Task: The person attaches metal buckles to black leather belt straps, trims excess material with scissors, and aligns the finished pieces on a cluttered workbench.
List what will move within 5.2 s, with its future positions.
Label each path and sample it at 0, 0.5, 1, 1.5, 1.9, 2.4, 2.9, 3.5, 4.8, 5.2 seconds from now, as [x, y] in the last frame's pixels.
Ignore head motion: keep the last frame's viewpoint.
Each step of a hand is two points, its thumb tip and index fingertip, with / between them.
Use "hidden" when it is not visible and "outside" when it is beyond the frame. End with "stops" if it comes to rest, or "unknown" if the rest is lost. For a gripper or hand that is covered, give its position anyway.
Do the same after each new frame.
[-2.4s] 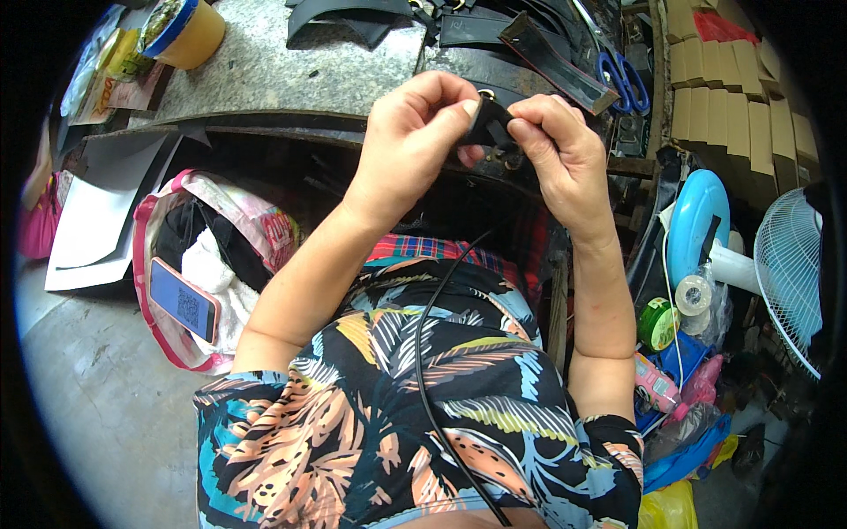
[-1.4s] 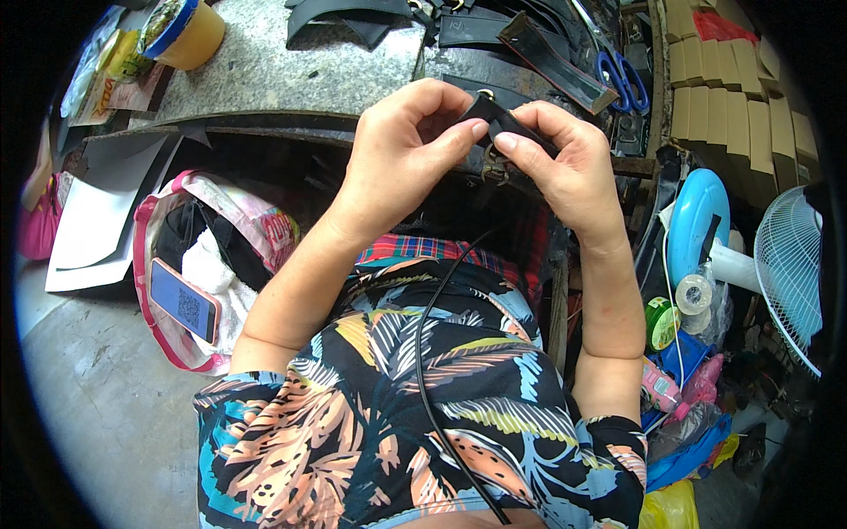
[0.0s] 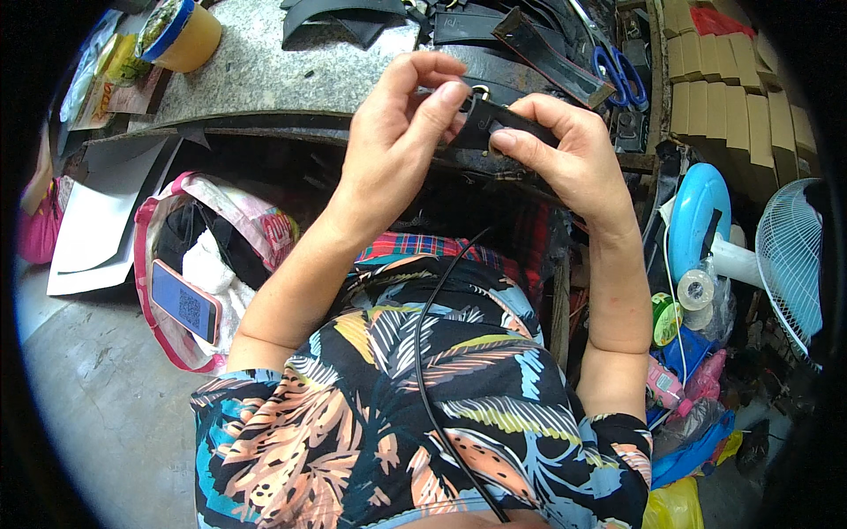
black leather strap with gold horsebit buckle: [495, 124] [499, 122] [497, 129] [477, 123] [479, 121] [500, 132] [495, 135] [535, 131] [540, 154] [549, 137]
left hand: [462, 93]/[466, 81] [476, 123]/[462, 118] [471, 128]/[458, 97] [448, 129]/[457, 104] [451, 131]/[460, 106] [454, 131]/[459, 108] [436, 128]/[449, 118] [538, 141]/[537, 123] [528, 144]/[531, 132] [529, 139]/[533, 130]
right hand: [492, 139]/[498, 134] [499, 145]/[492, 130] [501, 139]/[509, 118] [490, 141]/[506, 128] [498, 123]/[504, 107] [549, 143]/[539, 125] [555, 139]/[553, 124] [565, 138]/[568, 117] [550, 187]/[570, 155] [570, 136]/[582, 123]

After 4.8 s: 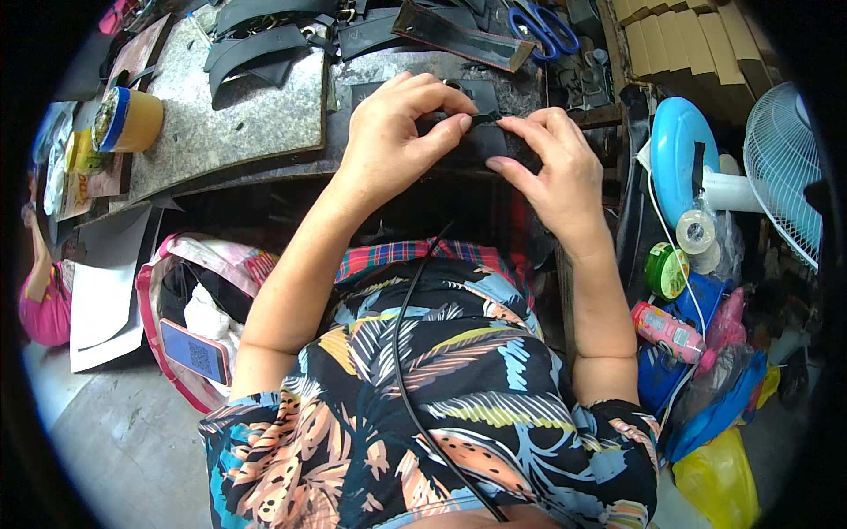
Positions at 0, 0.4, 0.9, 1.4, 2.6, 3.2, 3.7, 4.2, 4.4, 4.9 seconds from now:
black leather strap with gold horsebit buckle: [476, 130] [481, 110] [486, 107] [464, 76] [452, 85] [448, 80] [464, 80] [469, 73] [445, 59] [446, 66]
left hand: [459, 123]/[460, 110] [460, 118]/[462, 108] [470, 112]/[473, 87] [456, 70]/[452, 69] [425, 81]/[439, 80] [446, 91]/[451, 85] [459, 109]/[449, 96] [435, 86]/[432, 62] [417, 139]/[406, 111] [334, 248]/[324, 243]
right hand: [498, 159]/[509, 121] [504, 102]/[512, 85] [508, 99]/[507, 76] [475, 85]/[492, 78] [466, 93]/[467, 84] [459, 88]/[473, 82] [474, 80]/[491, 80] [463, 84]/[470, 76] [448, 69]/[455, 42] [457, 68]/[454, 39]

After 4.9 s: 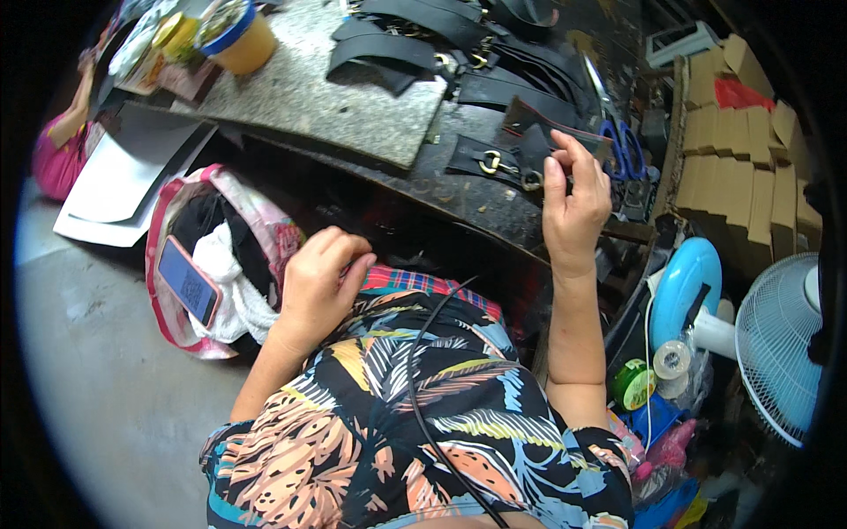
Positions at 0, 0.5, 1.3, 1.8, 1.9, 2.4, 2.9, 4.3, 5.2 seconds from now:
black leather strap with gold horsebit buckle: [536, 152] [526, 161] [514, 165] [518, 163] [518, 164] [528, 167] [521, 156] [530, 173] [524, 192]
left hand: [372, 259]/[366, 251] [510, 143]/[515, 134] [509, 150]/[513, 155] [509, 165]/[513, 160] [507, 162]/[510, 158] [505, 171]/[504, 156] [515, 169]/[516, 152] [523, 162]/[525, 158] [522, 163]/[527, 166]
right hand: [543, 158]/[553, 133] [523, 170]/[532, 145] [528, 174]/[538, 169] [517, 170]/[526, 164] [517, 170]/[525, 164] [510, 167]/[524, 167] [523, 158]/[524, 167] [527, 171]/[531, 166] [533, 201]/[538, 189]

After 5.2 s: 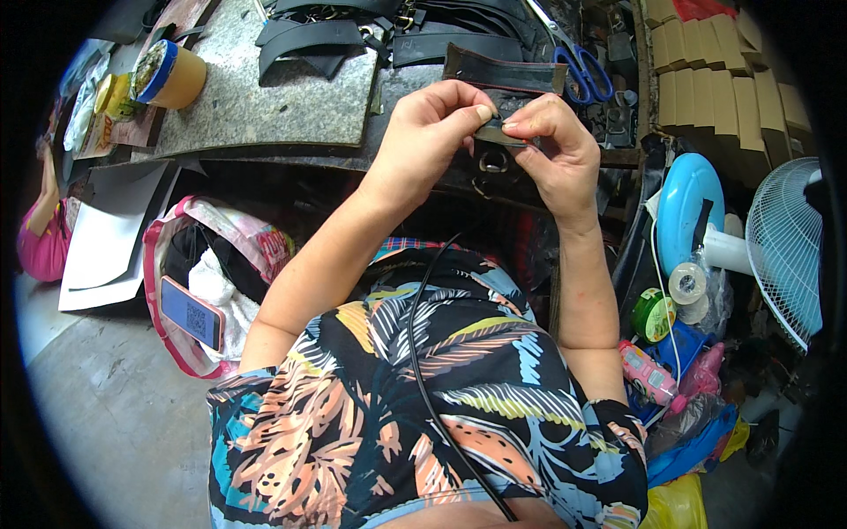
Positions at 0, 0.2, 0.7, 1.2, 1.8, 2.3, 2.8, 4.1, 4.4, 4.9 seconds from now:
black leather strap with gold horsebit buckle: [495, 138] [492, 137] [496, 130] [482, 119] [483, 121] [490, 136] [470, 145] [479, 146] [482, 146] [434, 109]
left hand: [485, 109]/[491, 110] [485, 104]/[495, 100] [488, 125]/[489, 102] [485, 122]/[484, 97] [481, 109]/[487, 87] [479, 139]/[493, 104] [477, 107]/[475, 108] [467, 112]/[468, 108] [458, 104]/[468, 108] [413, 75]/[429, 77]
right hand: [507, 145]/[509, 132] [511, 128]/[517, 119] [521, 105]/[517, 102] [501, 126]/[510, 106] [497, 130]/[502, 110] [508, 137]/[515, 131] [488, 152]/[500, 142] [478, 134]/[501, 129] [484, 137]/[493, 125] [487, 125]/[502, 126]

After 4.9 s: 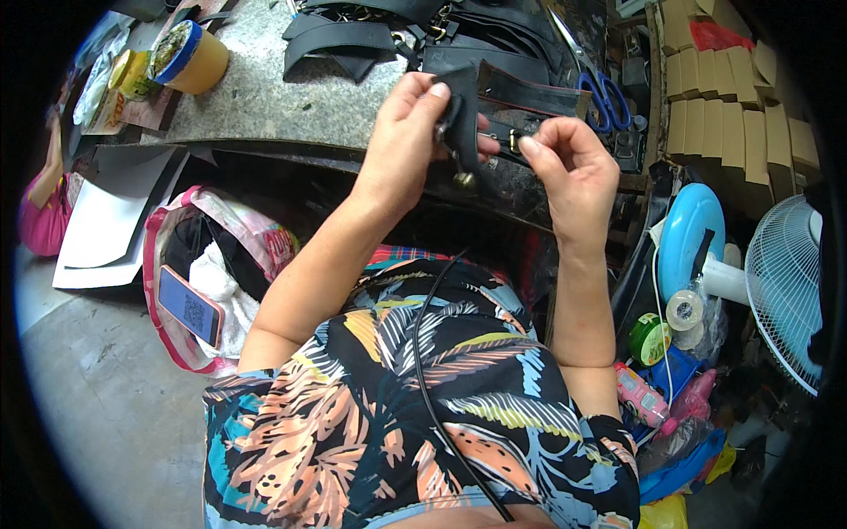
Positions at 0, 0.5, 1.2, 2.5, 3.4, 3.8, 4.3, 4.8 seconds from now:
black leather strap with gold horsebit buckle: [462, 124] [499, 115] [483, 126] [490, 109] [485, 114] [484, 115] [483, 120] [476, 111]
blue-handled scissors: [589, 73] [589, 73] [589, 73] [582, 201] [583, 205] [578, 203] [576, 208] [607, 105]
left hand: [445, 87]/[459, 91] [489, 99]/[479, 96] [474, 90]/[473, 85] [487, 95]/[482, 61] [488, 91]/[480, 65] [489, 94]/[483, 72] [492, 91]/[484, 67] [474, 83]/[464, 54]
right hand: [514, 147]/[528, 148] [485, 140]/[513, 139] [566, 107]/[580, 104] [581, 235]/[582, 239] [582, 243]/[582, 243] [570, 239]/[575, 238] [565, 235]/[570, 240] [605, 129]/[625, 134]

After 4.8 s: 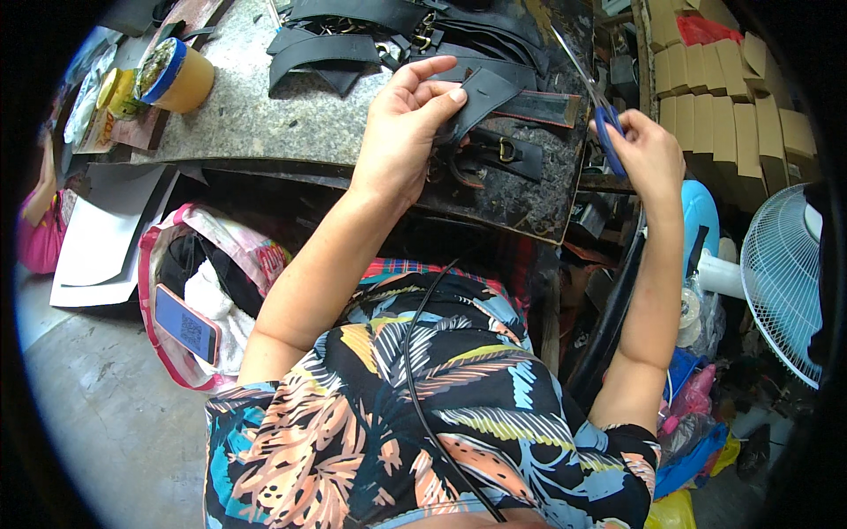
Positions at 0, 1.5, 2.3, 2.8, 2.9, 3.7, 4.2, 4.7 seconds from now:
black leather strap with gold horsebit buckle: [467, 119] [484, 158] [505, 146] [504, 156] [508, 157] [494, 161] [497, 169] [499, 171]
blue-handled scissors: [598, 106] [583, 91] stops
left hand: [464, 91]/[454, 61] [474, 140]/[481, 140] [488, 156]/[492, 123] [483, 156]/[491, 133] [481, 160]/[495, 138] [485, 148]/[482, 143] [491, 134]/[496, 142] [495, 158]/[491, 158]
right hand: [597, 130]/[617, 134] [484, 156]/[498, 153] [508, 132]/[499, 142] [504, 150]/[497, 146] [506, 146]/[498, 142] [486, 158]/[493, 147] [502, 178]/[512, 168] [508, 179]/[511, 172]

